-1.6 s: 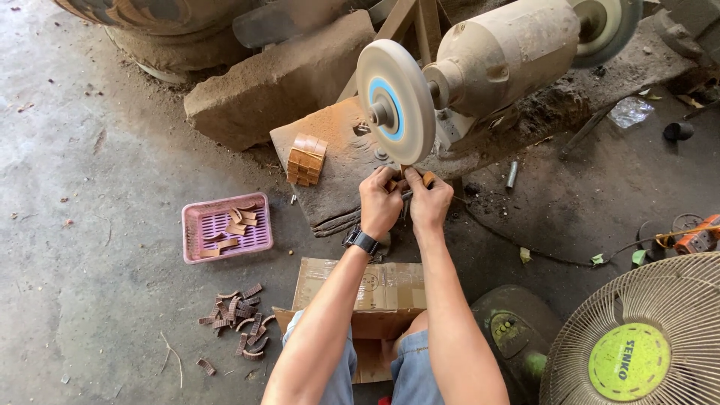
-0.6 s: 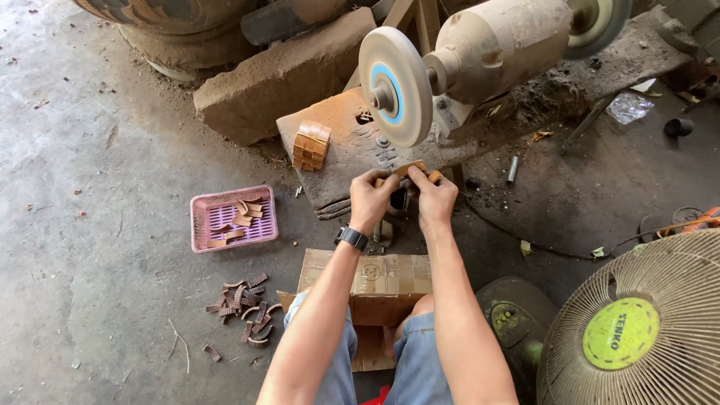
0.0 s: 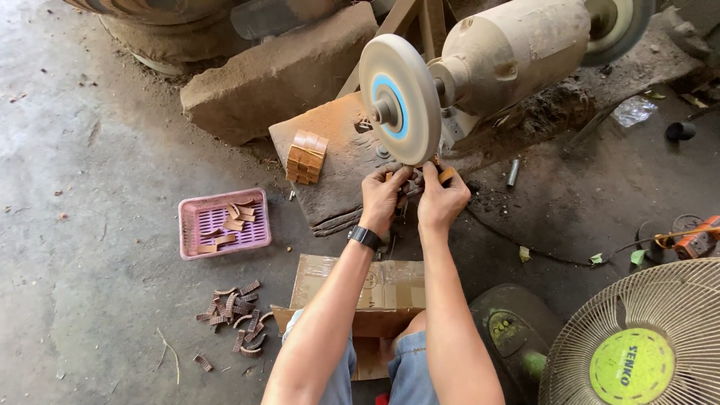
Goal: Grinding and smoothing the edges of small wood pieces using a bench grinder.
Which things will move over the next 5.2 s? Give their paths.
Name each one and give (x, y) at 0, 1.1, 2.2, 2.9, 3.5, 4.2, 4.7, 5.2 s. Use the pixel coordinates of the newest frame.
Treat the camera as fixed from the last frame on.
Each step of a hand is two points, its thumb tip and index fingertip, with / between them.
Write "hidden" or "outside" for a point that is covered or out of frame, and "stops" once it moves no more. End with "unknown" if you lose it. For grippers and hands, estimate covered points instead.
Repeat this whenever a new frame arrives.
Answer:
small curved wood piece: (416, 166) (396, 167) (399, 172) (401, 168) (391, 163) (396, 165) stops
small curved wood piece: (447, 174) (420, 173) (426, 179) (435, 182) (418, 173) (420, 174) stops
left hand: (406, 167)/(409, 167) (396, 173)/(388, 175) (398, 176)/(390, 179) (389, 171)/(389, 171) (382, 169)/(380, 172) (394, 171)/(389, 174) stops
right hand: (428, 161)/(427, 172) (406, 173)/(403, 158) (409, 174)/(405, 164) (411, 179)/(414, 176) (397, 165)/(400, 163) (405, 173)/(404, 157) stops

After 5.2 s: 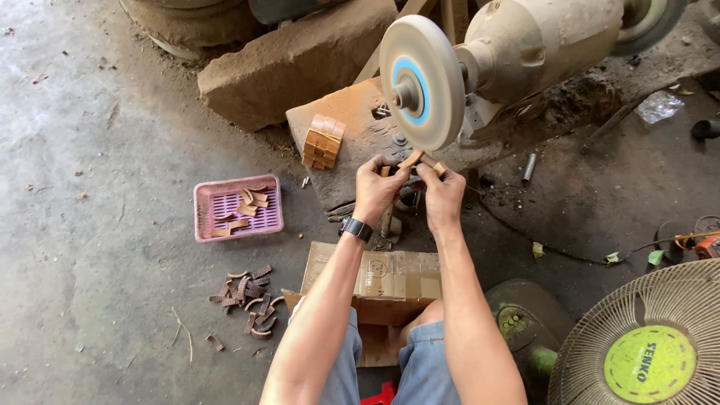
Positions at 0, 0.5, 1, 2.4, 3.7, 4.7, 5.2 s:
small curved wood piece: (411, 160) (417, 166) (424, 173) (407, 159) (411, 161) stops
small curved wood piece: (439, 169) (429, 196) (454, 175) (435, 170) stops
left hand: (408, 167)/(401, 167) (409, 171)/(404, 189) (424, 187)/(420, 180) (408, 171)/(404, 169) (413, 174)/(408, 169) stops
right hand: (421, 167)/(419, 153) (410, 200)/(411, 206) (431, 168)/(428, 164) (411, 162)/(412, 158) (416, 163)/(416, 158) stops

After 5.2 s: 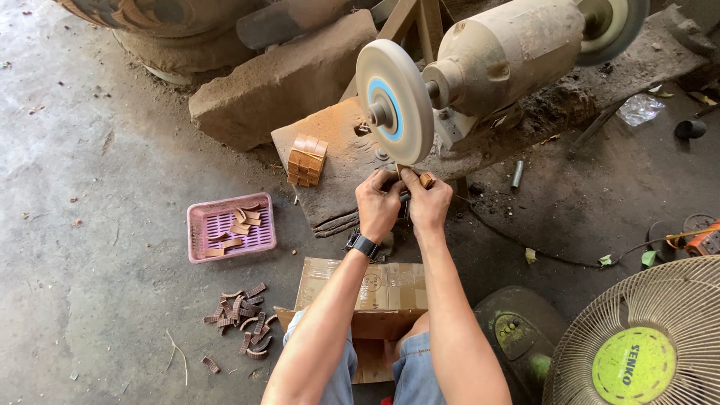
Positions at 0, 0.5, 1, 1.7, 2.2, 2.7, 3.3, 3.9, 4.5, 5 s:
small curved wood piece: (399, 171) (398, 172) (396, 170) (395, 168) (400, 168) (400, 169) (396, 173) (404, 173) (406, 179) (415, 170)
small curved wood piece: (426, 180) (426, 181) (426, 186) (429, 180) (433, 177) (432, 175) (427, 178) (432, 182) (430, 183) (451, 186)
left hand: (401, 182)/(398, 179) (400, 182)/(397, 179) (395, 193)/(392, 185) (387, 171)/(389, 175) (396, 172)/(396, 176) (399, 174)/(395, 176) (397, 177)/(393, 178) (401, 181)/(396, 181) (400, 189)/(388, 179) (402, 173)/(402, 173)
right hand: (405, 170)/(405, 168) (403, 169)/(404, 171) (405, 177)/(414, 194) (406, 170)/(411, 165) (412, 167)/(415, 177) (413, 173)/(410, 167) (408, 177)/(406, 164) (412, 181)/(411, 167) (408, 181)/(407, 179) (427, 176)/(430, 183)

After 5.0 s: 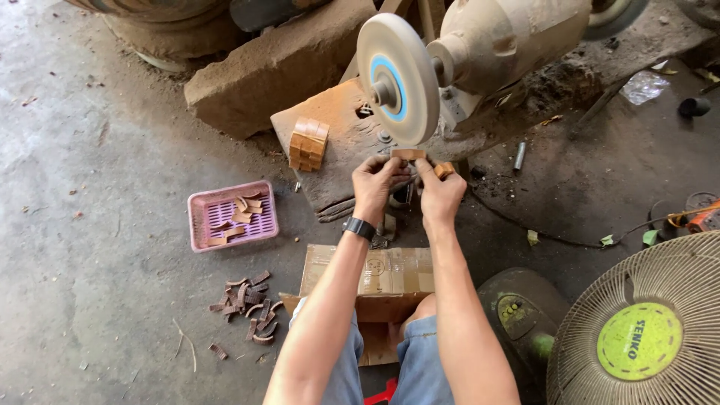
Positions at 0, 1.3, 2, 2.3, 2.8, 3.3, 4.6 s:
small curved wood piece: (408, 154) (392, 153) (391, 158) (396, 156) (389, 174) (260, 231) hidden
small curved wood piece: (444, 170) (421, 162) (418, 168) (429, 167) (412, 171) hidden hidden
left hand: (396, 158)/(396, 158) (392, 159)/(388, 161) (386, 166)/(381, 168) (396, 161)/(390, 164) (382, 199)/(378, 185) (236, 207)/(260, 198) (350, 137)/(312, 110)
right hand: (421, 160)/(424, 167) (402, 158)/(402, 145) (399, 166)/(400, 152) (409, 160)/(408, 148) (392, 173)/(391, 173) (247, 223)/(263, 187) (355, 231)/(361, 216)

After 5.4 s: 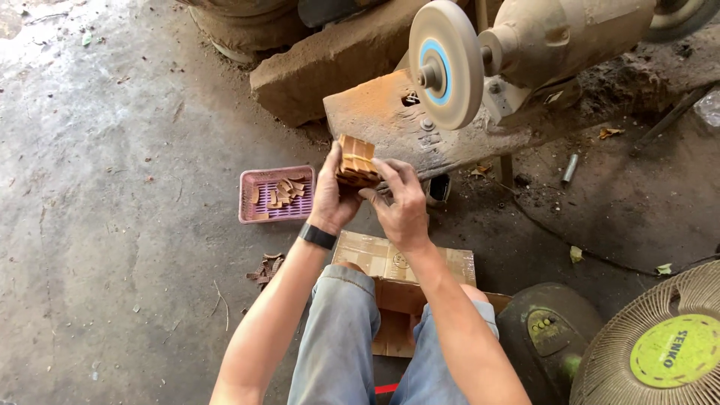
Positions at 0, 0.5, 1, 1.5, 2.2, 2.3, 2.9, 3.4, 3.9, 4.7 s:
banded bundle of curved wood pieces: (357, 161) (355, 169) (344, 155) (352, 121) (338, 129) stops
small curved wood piece: hidden hidden (408, 168) (406, 174) (414, 170) (436, 169) (429, 153) stops
few stacked curved wood pieces: hidden hidden (397, 182) (399, 186) (384, 174) (385, 174) (409, 163) stops
left hand: (331, 144)/(358, 144) (353, 160)/(364, 161) (341, 140)/(340, 132) (366, 138)/(341, 102) (399, 164)/(407, 172) (406, 167)/(408, 171) (430, 167)/(428, 161) stops
right hand: (363, 192)/(377, 157) (369, 191)/(371, 177) (421, 174)/(415, 170) (410, 176)/(411, 174) (411, 184)/(411, 181) (434, 170)/(435, 176) (441, 158)/(438, 156) (434, 155)/(434, 152) stops

